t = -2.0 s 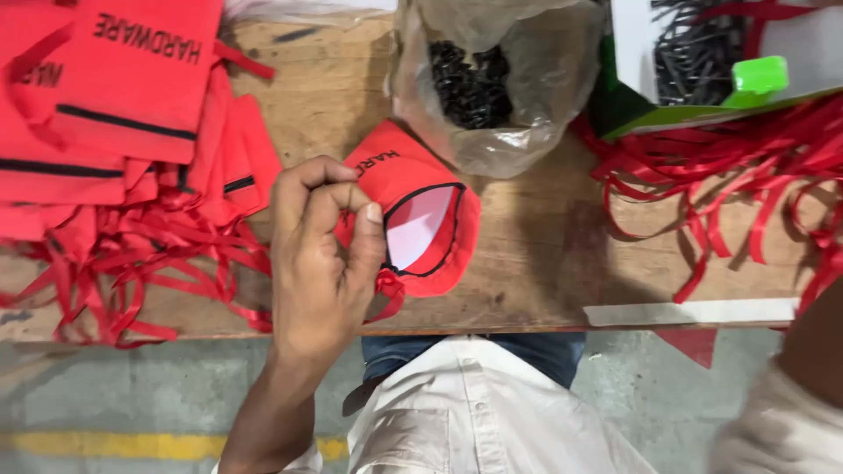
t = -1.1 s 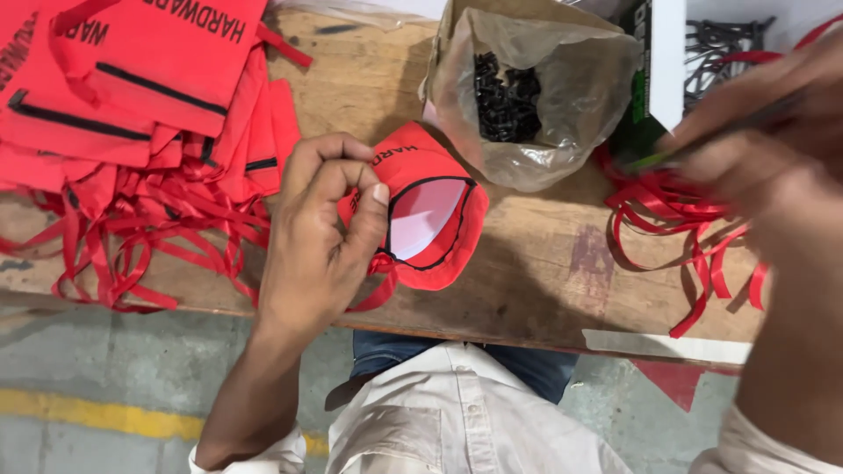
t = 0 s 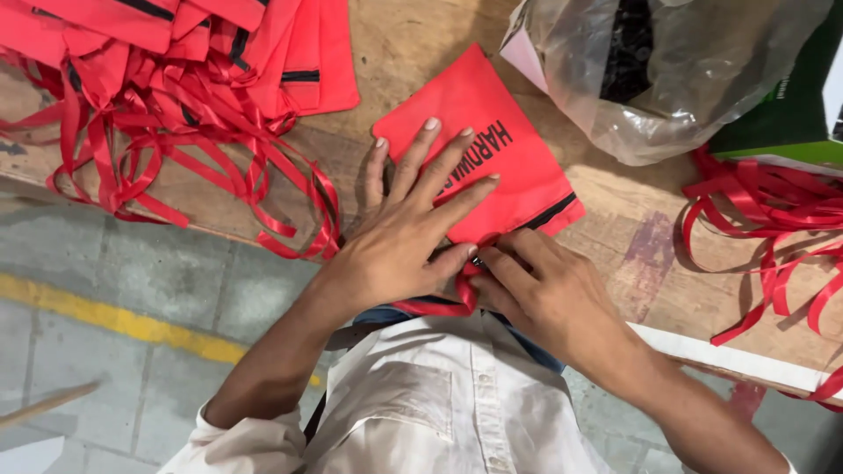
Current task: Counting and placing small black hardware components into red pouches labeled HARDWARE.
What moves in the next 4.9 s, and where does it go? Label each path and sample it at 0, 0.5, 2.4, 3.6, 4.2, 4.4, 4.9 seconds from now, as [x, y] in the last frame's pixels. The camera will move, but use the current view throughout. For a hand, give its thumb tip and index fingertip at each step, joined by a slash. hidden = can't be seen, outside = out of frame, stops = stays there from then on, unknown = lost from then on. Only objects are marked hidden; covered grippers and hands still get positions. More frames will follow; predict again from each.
red HARDWARE pouch: [116, 16] [116, 16] [116, 16] [423, 110] [448, 131] [451, 128] [454, 122]
left hand: [470, 252]/[492, 180] [479, 282]/[491, 172] [450, 237]/[447, 190] [464, 195]/[458, 180] [479, 208]/[474, 193] [489, 220]/[480, 201] [477, 185]/[460, 177]

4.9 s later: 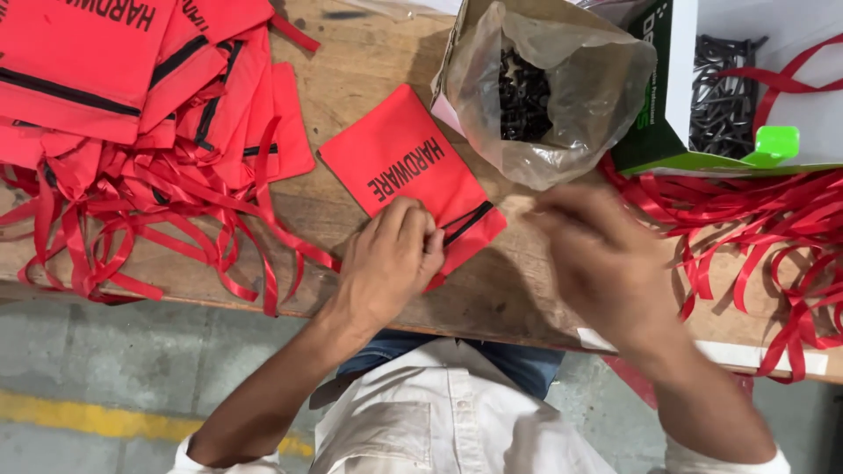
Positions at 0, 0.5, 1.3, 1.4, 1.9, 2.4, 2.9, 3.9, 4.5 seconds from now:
red HARDWARE pouch: [411, 178] [420, 181] [438, 189] stops
handful of small black screws: hidden hidden [568, 38] [574, 36] [561, 49] [558, 151] [556, 239] [583, 213] [595, 211]
left hand: [437, 228]/[420, 223] [451, 241]/[432, 239] [494, 243]/[501, 240] [503, 241]/[518, 242] [504, 233]/[529, 233] [507, 200]/[554, 194] [513, 195]/[564, 198] [500, 193]/[558, 196] [493, 192]/[561, 186]
right hand: [534, 238]/[511, 213] [483, 133]/[481, 104] [544, 73]/[546, 37] [550, 67]/[556, 37] [548, 62]/[550, 33] [593, 123]/[584, 110] [562, 221]/[549, 199] [690, 166]/[584, 185] [746, 161]/[605, 177]

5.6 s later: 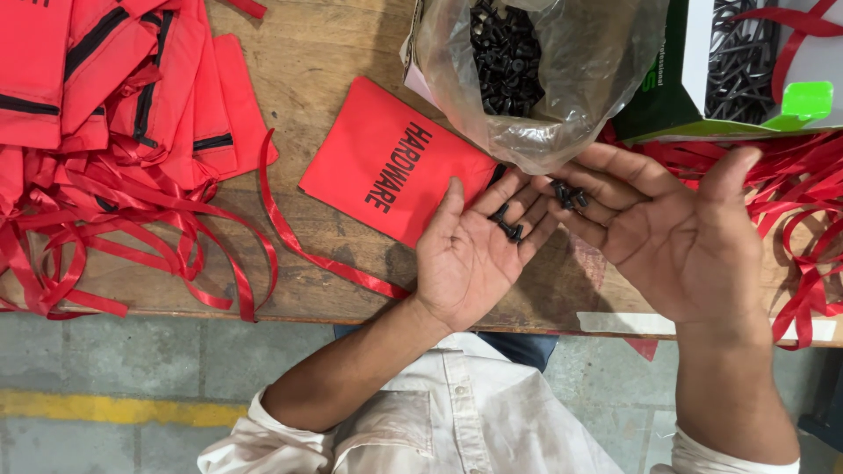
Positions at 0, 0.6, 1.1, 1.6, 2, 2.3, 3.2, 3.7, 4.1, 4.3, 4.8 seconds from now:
red HARDWARE pouch: [402, 170] [402, 170] [403, 176] [394, 178] [396, 185] [397, 190] [382, 203] [377, 199] [386, 191] [382, 200] [367, 205]
black hex key: hidden hidden hidden hidden hidden hidden hidden hidden [565, 251] [428, 243] hidden
handful of small black screws: [566, 196] [578, 221] [587, 240] [506, 230] [481, 228] [443, 235] hidden hidden hidden hidden hidden
left hand: [450, 181]/[529, 166] [557, 230]/[606, 184] [481, 237]/[457, 187] [458, 221]/[451, 211] [468, 242]/[467, 230] [403, 223]/[399, 215] [410, 231]/[408, 220] [400, 233]/[398, 222] [375, 224]/[371, 211] [366, 225]/[359, 213] [332, 218]/[323, 207]
right hand: [741, 145]/[572, 154] [629, 206]/[565, 189] [652, 204]/[579, 193] [575, 200]/[500, 204] [546, 181]/[463, 195] [576, 142]/[400, 167] [655, 97]/[647, 58] [721, 30]/[725, 22] [601, 247]/[607, 217] [448, 263]/[456, 235] [450, 244]/[440, 222]

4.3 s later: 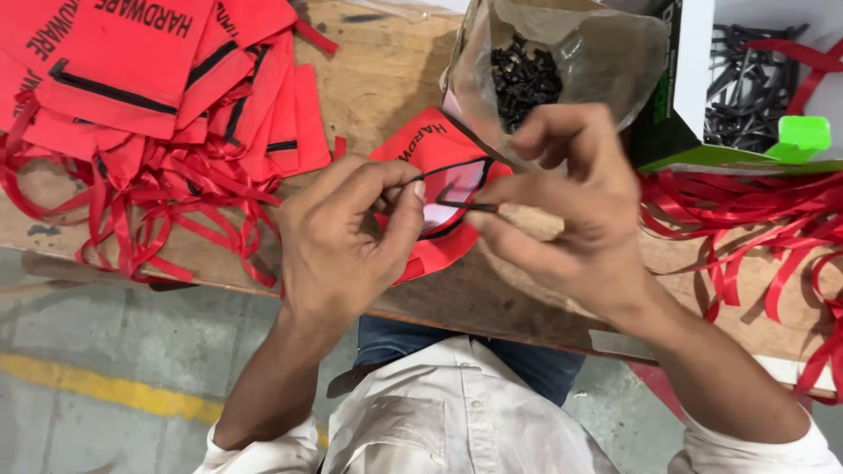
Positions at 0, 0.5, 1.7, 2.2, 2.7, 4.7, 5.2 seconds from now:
red HARDWARE pouch: [435, 191] [417, 194] [436, 171] [450, 183] [456, 177] hidden hidden
red HARDWARE pouch: [129, 50] [129, 50] [129, 50] [129, 50] [129, 50] [21, 85] [32, 93]
left hand: [415, 186]/[410, 174] [388, 179]/[381, 169] [464, 282]/[449, 221] [462, 285]/[451, 213] [484, 295]/[457, 205] [166, 133]/[104, 77] [135, 144]/[127, 129]
right hand: [484, 227]/[492, 198] [490, 217]/[481, 191] [469, 276]/[460, 250] [571, 199]/[574, 182] [506, 205]/[524, 189] unknown

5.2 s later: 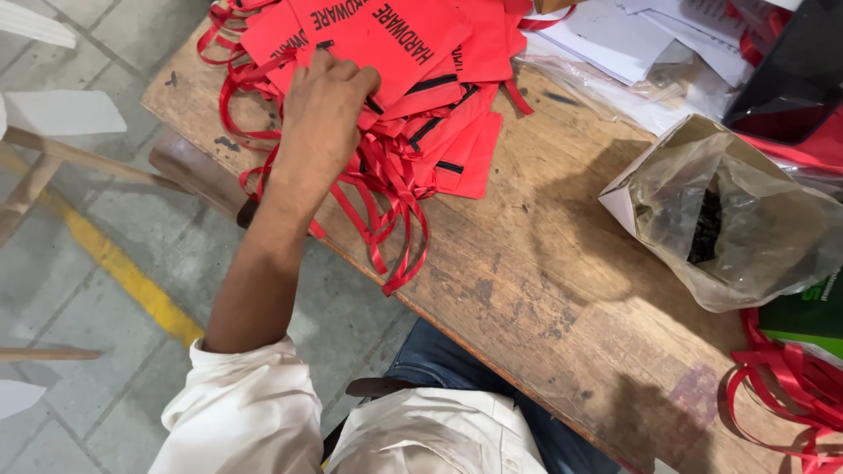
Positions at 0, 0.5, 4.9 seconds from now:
red HARDWARE pouch: [379, 46] [533, 208] hidden
left hand: [358, 103]/[362, 90] [538, 276]/[558, 253] unknown

